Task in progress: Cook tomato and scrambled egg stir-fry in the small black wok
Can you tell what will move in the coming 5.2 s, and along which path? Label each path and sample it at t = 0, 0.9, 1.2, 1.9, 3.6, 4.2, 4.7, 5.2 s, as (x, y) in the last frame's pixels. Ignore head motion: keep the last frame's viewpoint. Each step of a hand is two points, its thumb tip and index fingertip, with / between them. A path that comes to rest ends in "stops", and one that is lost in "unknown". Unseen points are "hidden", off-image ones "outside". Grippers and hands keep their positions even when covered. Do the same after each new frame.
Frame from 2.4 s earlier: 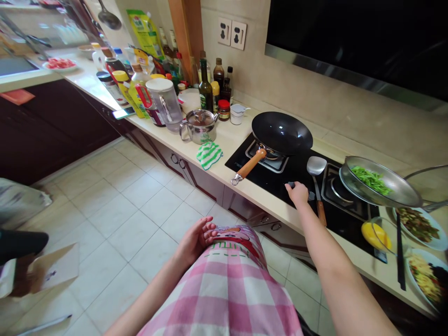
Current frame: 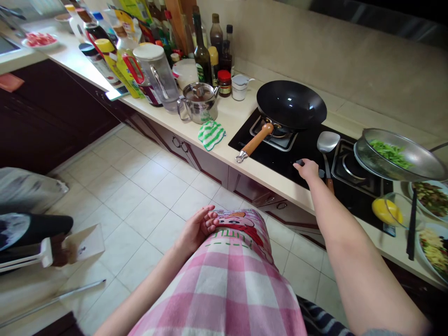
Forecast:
small glass bowl: (391, 211) (391, 211) (393, 210) (351, 213) (211, 147) (227, 114) (232, 116) (237, 115)
pair of black chopsticks: (412, 224) (412, 224) (437, 233) outside (264, 117) (260, 107) (263, 107) (284, 93)
left hand: (211, 208)/(214, 207) (405, 229)/(376, 219) (406, 215)/(385, 207) (354, 214)/(333, 197) (207, 141)/(200, 136) (222, 96)/(222, 101) (226, 100)/(226, 104) (230, 98)/(230, 102)
right hand: (296, 164)/(300, 162) (430, 252)/(421, 230) outside/(439, 232) outside (272, 93)/(265, 111) (268, 76)/(258, 95) (278, 71)/(267, 92) (288, 67)/(278, 89)

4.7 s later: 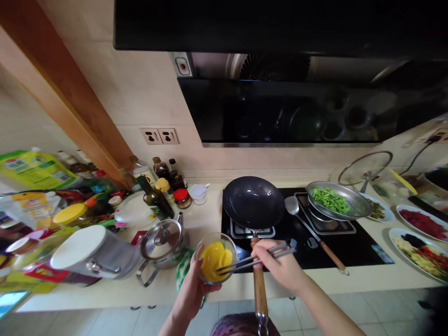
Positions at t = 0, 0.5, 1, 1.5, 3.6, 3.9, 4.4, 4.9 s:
small glass bowl: (216, 259) (221, 255) (221, 256) (219, 259) hidden (248, 190) (257, 180) (262, 169)
pair of black chopsticks: (255, 260) (260, 232) (260, 246) (259, 257) (291, 204) (296, 205) (290, 205) (299, 204)
right hand: (256, 239)/(253, 253) (260, 230)/(259, 242) (260, 239)/(257, 252) (261, 236)/(258, 248) (291, 200)/(282, 201) (293, 202)/(286, 201) (290, 205)/(284, 202) (296, 202)/(289, 197)

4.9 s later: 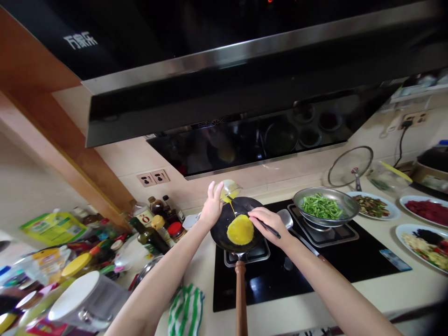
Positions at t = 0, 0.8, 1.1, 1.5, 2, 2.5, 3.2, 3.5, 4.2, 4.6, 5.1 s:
pair of black chopsticks: (258, 219) (257, 215) (253, 217) (264, 218) (255, 219) (252, 218) (262, 227) (263, 229) (265, 231) (262, 231) (261, 229)
right hand: (253, 218)/(247, 214) (253, 218)/(245, 215) (251, 220)/(242, 216) (253, 215)/(245, 213) (251, 220)/(242, 216) (248, 217)/(241, 214) (254, 222)/(247, 219) (253, 222)/(246, 221) (254, 225)/(248, 226) stops

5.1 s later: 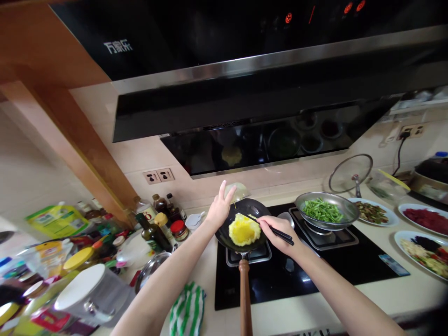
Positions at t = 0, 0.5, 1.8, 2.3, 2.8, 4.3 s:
small glass bowl: (238, 193) (238, 194) (239, 198) (240, 200) (242, 201) (203, 283)
pair of black chopsticks: (268, 227) (267, 227) (264, 230) (266, 230) (262, 232) (267, 215)
left hand: (225, 205)/(235, 188) (225, 206)/(235, 189) (227, 209)/(236, 192) (228, 210)/(237, 193) (230, 211)/(238, 193) (201, 300)/(198, 287)

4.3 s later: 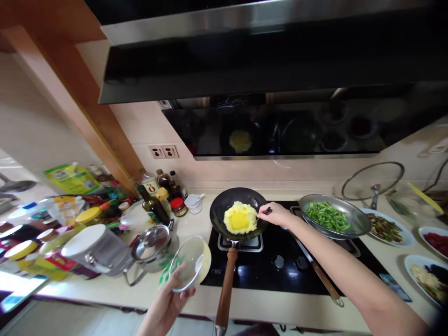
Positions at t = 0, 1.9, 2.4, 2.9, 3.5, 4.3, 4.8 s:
small glass bowl: (190, 263) hidden hidden (188, 302) (183, 314) (210, 269) (207, 268)
pair of black chopsticks: (266, 212) (409, 327) (391, 301) (378, 270) (378, 270) (378, 270) hidden
metal spatula with wooden handle: (311, 260) (311, 260) (311, 260) (311, 260) (311, 260) (299, 218) (265, 197)
right hand: (260, 212)/(261, 217) (382, 278)/(392, 287) (371, 272)/(371, 269) (351, 276)/(328, 262) (333, 297)/(313, 291) (324, 224)/(322, 217) (268, 194)/(268, 191)

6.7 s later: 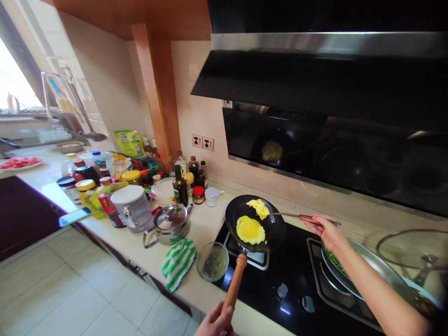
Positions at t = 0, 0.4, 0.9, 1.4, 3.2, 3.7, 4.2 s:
metal spatula with wooden handle: (294, 216) (278, 239) (281, 244) (290, 234) (283, 210) (282, 218) (276, 227)
right hand: (309, 217)/(311, 217) (292, 268)/(281, 260) (296, 265)/(287, 260) (304, 256)/(297, 251) (305, 207)/(304, 208) (300, 221)/(299, 220) (286, 241)/(278, 238)

